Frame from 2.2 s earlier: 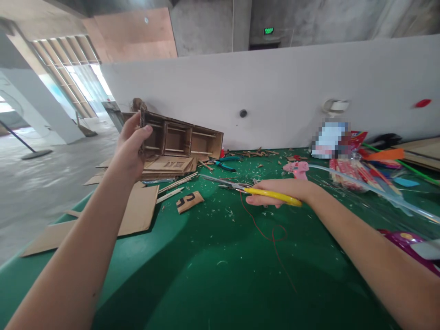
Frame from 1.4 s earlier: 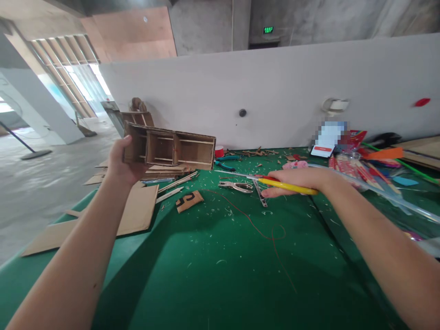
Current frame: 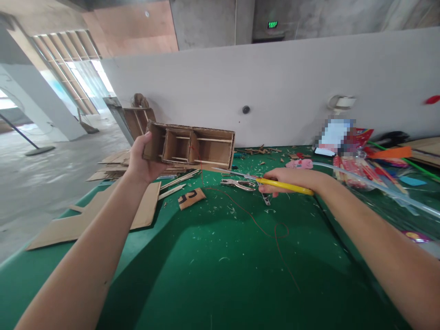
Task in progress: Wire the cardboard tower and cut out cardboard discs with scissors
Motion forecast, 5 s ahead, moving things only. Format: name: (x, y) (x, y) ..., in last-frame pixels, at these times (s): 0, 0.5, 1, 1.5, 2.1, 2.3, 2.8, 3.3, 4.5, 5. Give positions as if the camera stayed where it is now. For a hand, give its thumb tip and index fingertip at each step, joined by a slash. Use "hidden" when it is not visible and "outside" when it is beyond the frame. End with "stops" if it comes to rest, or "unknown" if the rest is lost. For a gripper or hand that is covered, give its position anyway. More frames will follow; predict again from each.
cardboard tower with compartments: (190, 147) (190, 147) (191, 150) (193, 151) (192, 151) (192, 152) (196, 153) (196, 152) (199, 155) (200, 155)
scissors with yellow and red handles: (264, 182) (262, 182) (260, 182) (258, 185) (256, 186) (256, 186) (253, 189) (253, 189) (249, 192) (249, 191)
left hand: (152, 133)/(168, 131) (153, 134)/(166, 132) (155, 136)/(168, 134) (155, 136)/(167, 136) (154, 136)/(168, 135) (153, 137)/(167, 136) (157, 136)/(169, 134) (155, 135)/(169, 135) (161, 138)/(172, 137) (163, 136)/(176, 136)
right hand: (258, 191)/(265, 192) (256, 192)/(268, 191) (255, 193)/(270, 192) (253, 196)/(266, 196) (252, 198)/(266, 195) (252, 199)/(265, 196) (248, 200)/(262, 198) (248, 199)/(264, 198) (244, 201)/(260, 200) (244, 200)/(257, 200)

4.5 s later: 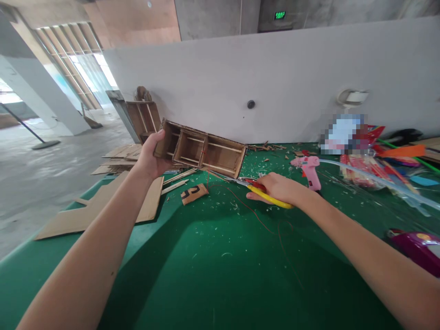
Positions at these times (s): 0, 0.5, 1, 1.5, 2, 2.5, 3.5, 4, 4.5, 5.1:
cardboard tower with compartments: (202, 149) (204, 149) (206, 149) (204, 146) (193, 141) (205, 147) (208, 146) stops
left hand: (164, 131)/(176, 130) (166, 130)/(180, 130) (168, 130)/(181, 131) (163, 128)/(178, 127) (152, 125)/(170, 123) (164, 127)/(178, 128) (166, 127)/(180, 128) (171, 128)/(183, 129) (169, 127)/(181, 128) (168, 126)/(179, 126)

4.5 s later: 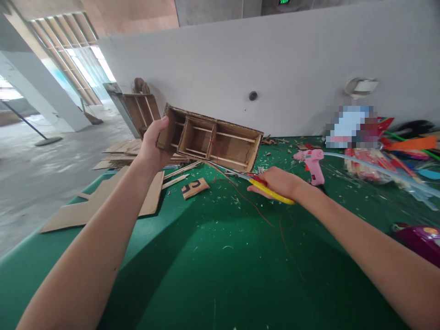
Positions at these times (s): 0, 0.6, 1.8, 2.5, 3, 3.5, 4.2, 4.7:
cardboard tower with compartments: (211, 139) (210, 138) (217, 143) (215, 141) (216, 142) (213, 138) (231, 147) (233, 149)
left hand: (167, 118)/(180, 119) (166, 118)/(178, 118) (173, 119)/(186, 122) (170, 118)/(184, 120) (174, 119)/(186, 121) (167, 119)/(181, 119) (188, 127)/(200, 128) (191, 129)/(203, 129)

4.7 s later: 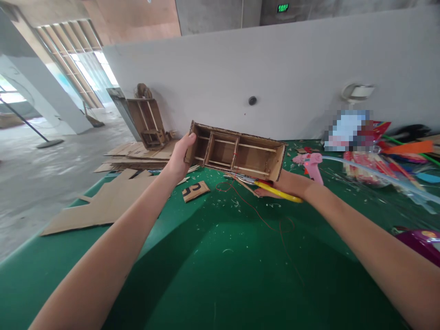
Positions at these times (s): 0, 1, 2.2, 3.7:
cardboard tower with compartments: (234, 153) (225, 148) (232, 152) (235, 153)
left hand: (194, 134)/(205, 133) (182, 129)/(195, 131) (189, 132)/(201, 135) (193, 134)/(203, 135)
right hand: (255, 193)/(253, 186) (254, 192)/(260, 192) (251, 196)/(249, 189) (251, 193)/(239, 183)

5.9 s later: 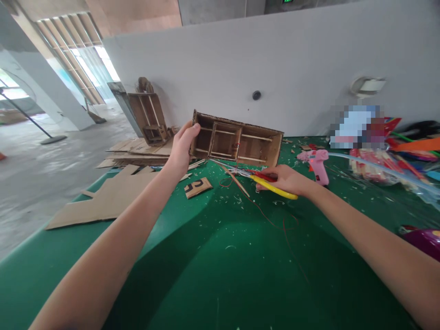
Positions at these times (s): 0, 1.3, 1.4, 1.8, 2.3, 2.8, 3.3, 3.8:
right hand: (255, 188)/(254, 182) (262, 192)/(253, 181) (263, 191)/(253, 182) (266, 192)/(253, 179) (264, 192)/(253, 183) (266, 193)/(255, 185) (269, 197)/(255, 188) (263, 193)/(255, 187)

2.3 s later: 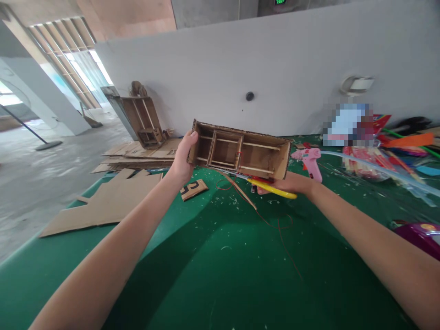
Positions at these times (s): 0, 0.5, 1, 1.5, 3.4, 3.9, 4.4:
cardboard tower with compartments: (241, 149) (242, 150) (239, 150) (240, 151) (177, 121) (210, 127) (213, 100)
scissors with yellow and red handles: (254, 182) (258, 181) (257, 181) (255, 182) (264, 171) (271, 159) (273, 161)
right hand: (258, 192)/(247, 183) (260, 192)/(249, 185) (262, 197)/(249, 188) (257, 192)/(249, 187) (266, 176)/(266, 174) (263, 161)/(268, 163) (254, 190)/(255, 189)

